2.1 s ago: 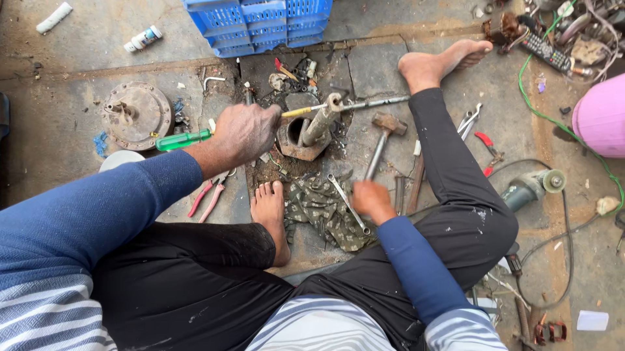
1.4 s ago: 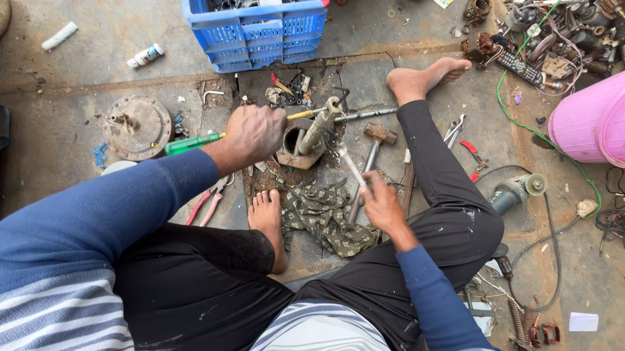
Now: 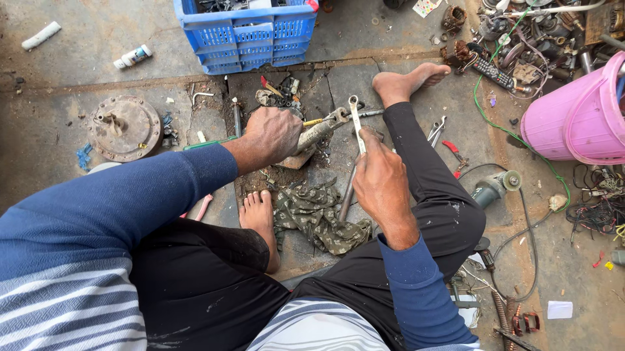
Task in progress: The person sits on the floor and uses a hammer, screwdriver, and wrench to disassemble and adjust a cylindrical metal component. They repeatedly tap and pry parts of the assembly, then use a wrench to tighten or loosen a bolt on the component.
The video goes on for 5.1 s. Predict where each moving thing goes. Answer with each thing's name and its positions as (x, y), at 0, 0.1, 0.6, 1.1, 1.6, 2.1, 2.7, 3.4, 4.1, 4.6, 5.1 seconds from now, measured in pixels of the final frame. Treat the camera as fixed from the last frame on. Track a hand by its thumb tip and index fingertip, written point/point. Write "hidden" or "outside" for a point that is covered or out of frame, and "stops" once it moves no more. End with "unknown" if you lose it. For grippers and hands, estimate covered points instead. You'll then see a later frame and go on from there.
screwdriver with green handle and yellow shaft: (264, 134) (264, 132) (251, 129) (279, 131) (334, 131) (339, 128) (326, 141) (326, 144) (323, 147) (330, 142) (333, 142)
silver ring wrench: (361, 143) (362, 144) (369, 141) (410, 153) (447, 121) (471, 112) (438, 136) (392, 146) (392, 136) (399, 136) (414, 138)
grey metal cylinder with eyelet end: (315, 134) (316, 133) (338, 130) (338, 130) (340, 134) (342, 138) (339, 144) stops
left hand: (289, 136)/(280, 137) (291, 135)/(282, 137) (281, 125)/(265, 134) (295, 135)/(281, 135) (347, 135)/(338, 117) (349, 142)/(340, 133) (345, 155)/(337, 137) (345, 160)/(340, 135) (339, 164)/(335, 147) (357, 157)/(347, 135) (357, 156)/(355, 135)
right hand: (364, 153)/(364, 128) (364, 155)/(364, 130) (366, 153)/(373, 134) (396, 166)/(394, 157) (400, 153)/(398, 146) (406, 148)/(406, 138) (398, 171)/(398, 156) (394, 167)/(394, 153) (394, 153)/(390, 144) (393, 155)/(387, 144) (397, 156)/(400, 148)

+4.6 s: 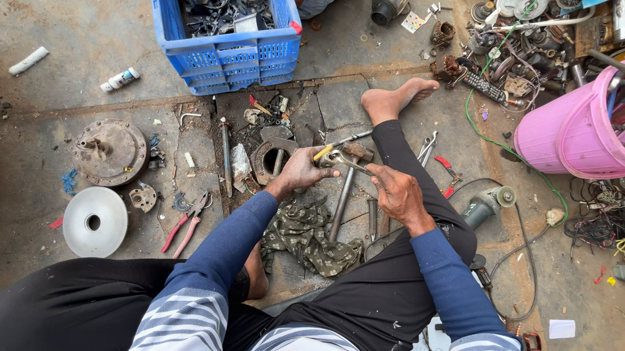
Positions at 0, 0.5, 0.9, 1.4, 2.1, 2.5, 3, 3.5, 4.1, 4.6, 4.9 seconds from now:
screwdriver with green handle and yellow shaft: (311, 161) (314, 162) (313, 160) (313, 153) (321, 154) stops
silver ring wrench: (366, 171) (375, 172) (375, 168) (365, 194) (356, 197) (359, 193) (359, 192) (361, 190) (358, 197) (360, 201) (340, 211)
left hand: (339, 177)/(330, 153) (338, 176)/(337, 154) (337, 172)/(336, 154) (336, 159)/(337, 156) (342, 158)/(342, 153) stops
right hand: (374, 176)/(368, 165) (378, 176)/(381, 169) (375, 173)/(380, 168) (374, 197)/(370, 194) (357, 206)/(356, 207) (358, 201)/(360, 203) (358, 200)/(359, 202) (361, 198)/(362, 199) (354, 195)/(351, 191) (361, 196)/(349, 193) (344, 218)/(346, 208)

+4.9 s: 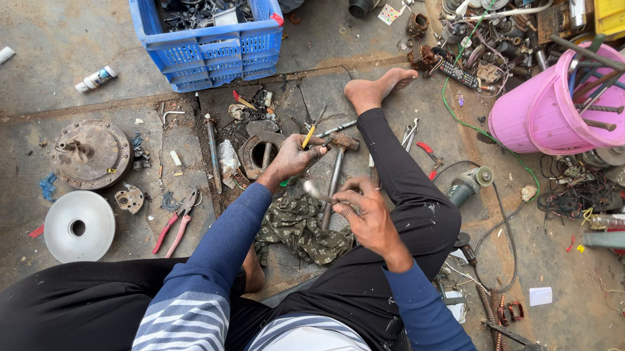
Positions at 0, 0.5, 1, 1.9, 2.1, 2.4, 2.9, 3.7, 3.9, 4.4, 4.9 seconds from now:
silver ring wrench: (330, 200) (331, 192) (329, 196) (332, 202) (338, 194) (337, 195) (330, 192) (326, 195) (327, 197) (348, 185) (330, 187)
right hand: (335, 206)/(336, 196) (332, 202)/(328, 204) (332, 188)/(332, 186) (327, 197)/(325, 196) (333, 192)/(335, 193) (331, 191)/(333, 192) (325, 183)/(326, 183) (329, 188)/(317, 190) (329, 185)/(315, 190) (345, 174)/(330, 179) (334, 175)/(321, 180)

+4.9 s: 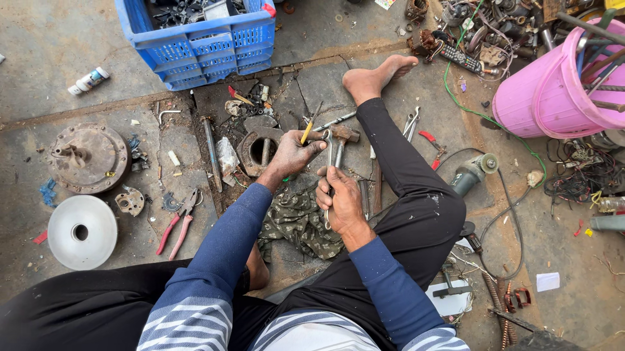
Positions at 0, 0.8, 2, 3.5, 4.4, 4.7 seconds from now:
screwdriver with green handle and yellow shaft: (303, 142) (299, 141) (296, 143) (257, 200) (278, 206) (259, 200)
silver ring wrench: (329, 180) (343, 176) (350, 153) (343, 149) (330, 139) (315, 138)
grey metal cylinder with eyelet end: hidden hidden hidden (334, 160) (358, 119) (358, 119)
left hand: (325, 146)/(323, 138) (322, 143)/(322, 137) (319, 146)/(318, 143) (255, 204)/(251, 195) (280, 195)/(274, 185) (265, 191)/(263, 182)
right hand: (333, 168)/(320, 174) (339, 177)/(338, 174) (350, 157)/(349, 148) (342, 152)/(345, 146) (328, 127)/(325, 129) (308, 136)/(313, 134)

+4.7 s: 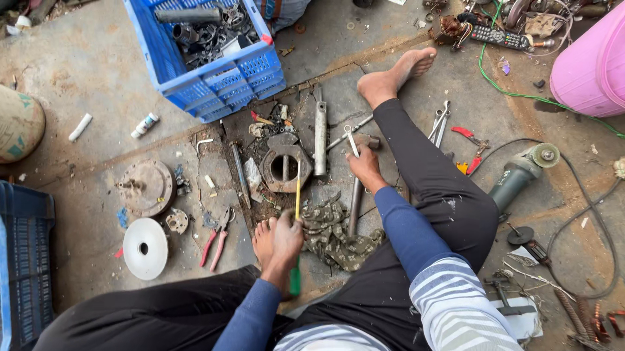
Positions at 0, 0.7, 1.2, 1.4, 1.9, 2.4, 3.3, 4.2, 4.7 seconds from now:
screwdriver with green handle and yellow shaft: (297, 224) (307, 213) (313, 204) (310, 206) (291, 207) (278, 207) (261, 222) (262, 223) (266, 229)
silver ring wrench: (356, 154) (336, 121) (347, 130) (340, 138) (331, 145) (325, 157) (321, 162) (313, 152) (315, 162)
grey metal cylinder with eyelet end: (320, 137) (334, 105) (350, 144) (347, 174) (352, 183) (351, 182) (345, 186) (245, 215) (235, 252)
left hand: (301, 216)/(300, 206) (310, 208)/(313, 207) (313, 205)/(310, 194) (311, 208)/(309, 196) (291, 211)/(289, 202) (279, 208)/(279, 200) (315, 172)/(300, 161) (319, 174)/(305, 164) (321, 176)/(310, 159)
right hand: (348, 154)/(354, 150) (319, 129)/(338, 122) (327, 154)/(337, 141) (323, 161)/(335, 146) (314, 170)/(329, 152) (307, 175)/(324, 156) (319, 168)/(319, 161) (302, 161)/(317, 156) (307, 172)/(318, 161)

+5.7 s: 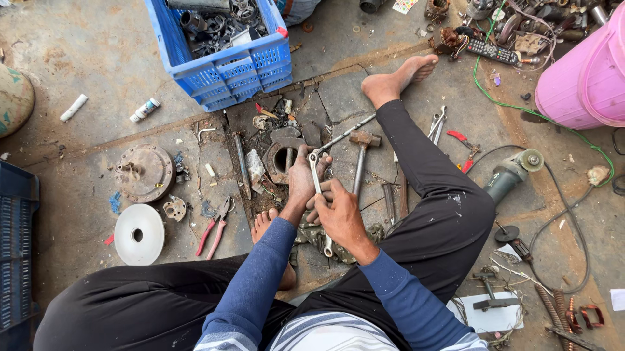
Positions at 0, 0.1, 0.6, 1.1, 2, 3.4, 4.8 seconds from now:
silver ring wrench: (320, 203) (322, 202) (342, 179) (351, 174) (348, 174) (352, 167) (348, 187)
left hand: (330, 156)/(315, 152) (330, 157)/(316, 152) (330, 159)/(316, 150) (328, 164)/(316, 151) (331, 162)/(316, 149) (311, 177)/(311, 151) (328, 174)/(316, 156)
right hand: (317, 195)/(317, 195) (319, 193)/(318, 192) (344, 183)/(343, 175) (350, 179)/(352, 168) (354, 181)/(351, 169) (363, 172)/(357, 159) (342, 186)/(343, 184)

